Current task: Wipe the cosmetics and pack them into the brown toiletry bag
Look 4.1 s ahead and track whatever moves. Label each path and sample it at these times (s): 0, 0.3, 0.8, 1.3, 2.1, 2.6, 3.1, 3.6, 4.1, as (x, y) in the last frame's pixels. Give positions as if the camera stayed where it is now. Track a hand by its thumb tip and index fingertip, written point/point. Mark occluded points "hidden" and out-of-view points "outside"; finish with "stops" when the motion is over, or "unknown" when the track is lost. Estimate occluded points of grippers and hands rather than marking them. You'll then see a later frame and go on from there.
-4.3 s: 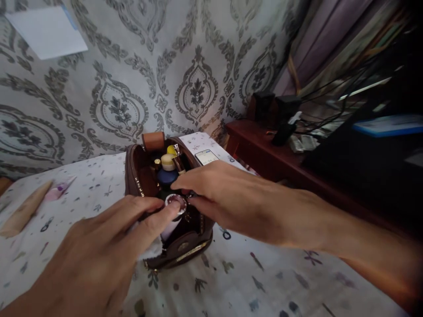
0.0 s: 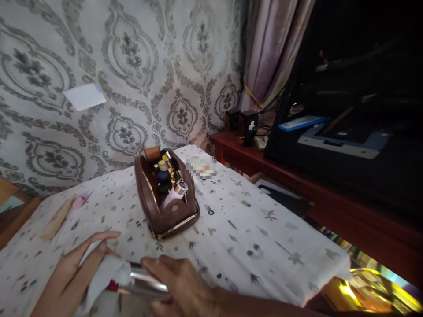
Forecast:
silver bottle with red band: (135, 282) (147, 269) (142, 254) (137, 239) (133, 245) (134, 232) (140, 256) (151, 248) (147, 241)
white wipe: (102, 273) (99, 260) (106, 250) (86, 271) (80, 272) (86, 257) (101, 267) (103, 263) (105, 259)
left hand: (107, 243)/(112, 233) (86, 225)/(107, 227) (92, 239)/(108, 230) (83, 242)/(104, 235) (89, 245)/(104, 236) (107, 247)/(109, 245) (111, 292)/(113, 285) (118, 266)/(123, 260) (98, 263)/(100, 261)
right hand: (150, 304)/(138, 265) (125, 316)/(129, 291) (96, 288)/(118, 283) (99, 290)/(109, 277) (93, 290)/(106, 283) (96, 294)/(111, 272) (116, 256)/(125, 233) (113, 264)/(129, 252) (118, 254)/(128, 243)

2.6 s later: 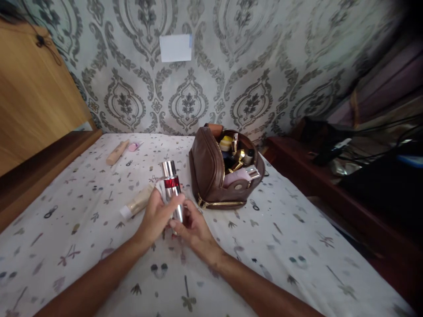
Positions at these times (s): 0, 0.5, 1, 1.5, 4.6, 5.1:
silver bottle with red band: (173, 190) (178, 211) (186, 209) (184, 202) hidden hidden
white wipe: (161, 189) (174, 202) (170, 200) (166, 198) hidden (216, 186)
left hand: (182, 191)/(175, 189) (181, 224)/(183, 219) (176, 209)/(181, 207) (161, 199)/(163, 198) (225, 184)/(241, 170) (207, 183)/(221, 170)
right hand: (169, 219)/(172, 209) (197, 201)/(197, 186) (191, 205)/(196, 203) (200, 200)/(202, 195) unknown

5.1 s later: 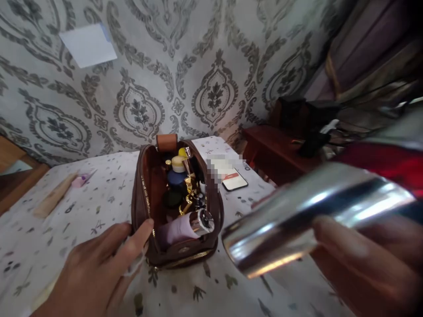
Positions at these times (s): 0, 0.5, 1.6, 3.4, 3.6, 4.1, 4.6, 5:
silver bottle with red band: hidden (162, 155) (150, 151) hidden hidden hidden hidden hidden
pale yellow tube with white cap: (41, 298) (41, 298) (41, 298) (41, 298) (41, 298) (41, 298) (41, 298) (31, 308)
white wipe: (135, 262) (133, 260) (137, 259) (131, 258) (128, 260) (102, 251) hidden hidden
left hand: (127, 253)/(149, 224) (134, 250)/(151, 223) (137, 249)/(152, 223) (138, 248)/(153, 221) (137, 249)/(154, 220) (94, 253)/(116, 229) unknown

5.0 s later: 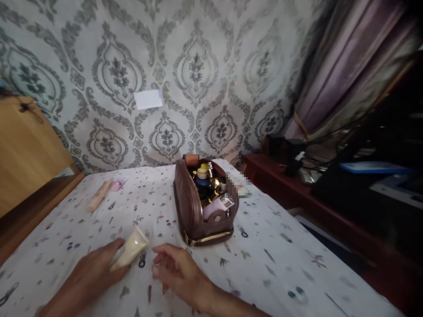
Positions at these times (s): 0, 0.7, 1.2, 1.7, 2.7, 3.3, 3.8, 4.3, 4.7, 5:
peach cosmetic tube: (100, 195) (100, 195) (95, 195) (160, 229) (138, 268) (139, 261) (146, 257) (148, 244) (147, 234) (142, 234)
pale yellow tube with white cap: (130, 249) (146, 257) (145, 256) (146, 257) (147, 258) (147, 258) (147, 258) hidden hidden hidden
white wipe: hidden (111, 212) (78, 229) (131, 274) (111, 261) (108, 259) (118, 237) (133, 259) (130, 248) (135, 266)
left hand: (122, 263)/(124, 243) (120, 211)/(118, 211) (93, 201)/(91, 211) (146, 270)/(149, 268) (110, 210)/(118, 220) (112, 215)/(122, 220) (124, 226)/(134, 213) (127, 224)/(144, 225) (141, 230)/(150, 235) (134, 222)/(148, 229)
right hand: (151, 271)/(150, 254) (163, 254)/(160, 245) (164, 255)/(160, 251) (149, 247)/(140, 246) (134, 289)/(129, 294) (133, 288)/(136, 275) (137, 280)/(139, 282) (140, 276)/(147, 237) (144, 270)/(151, 232) (148, 264)/(153, 231)

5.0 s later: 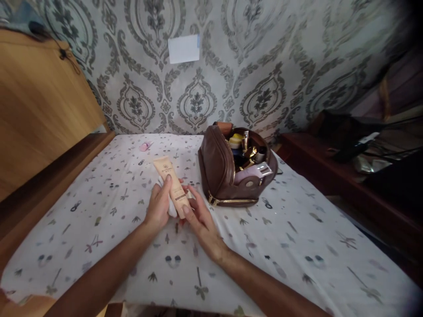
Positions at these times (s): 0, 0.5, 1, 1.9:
white wipe: (171, 206) (156, 186) (170, 200) (171, 189)
left hand: (171, 172)/(180, 182) (153, 169)/(151, 168) (166, 173)/(179, 174) (176, 186)/(184, 173)
right hand: (184, 205)/(185, 184) (174, 217)/(176, 195) (178, 211)/(181, 190) (177, 215)/(179, 195)

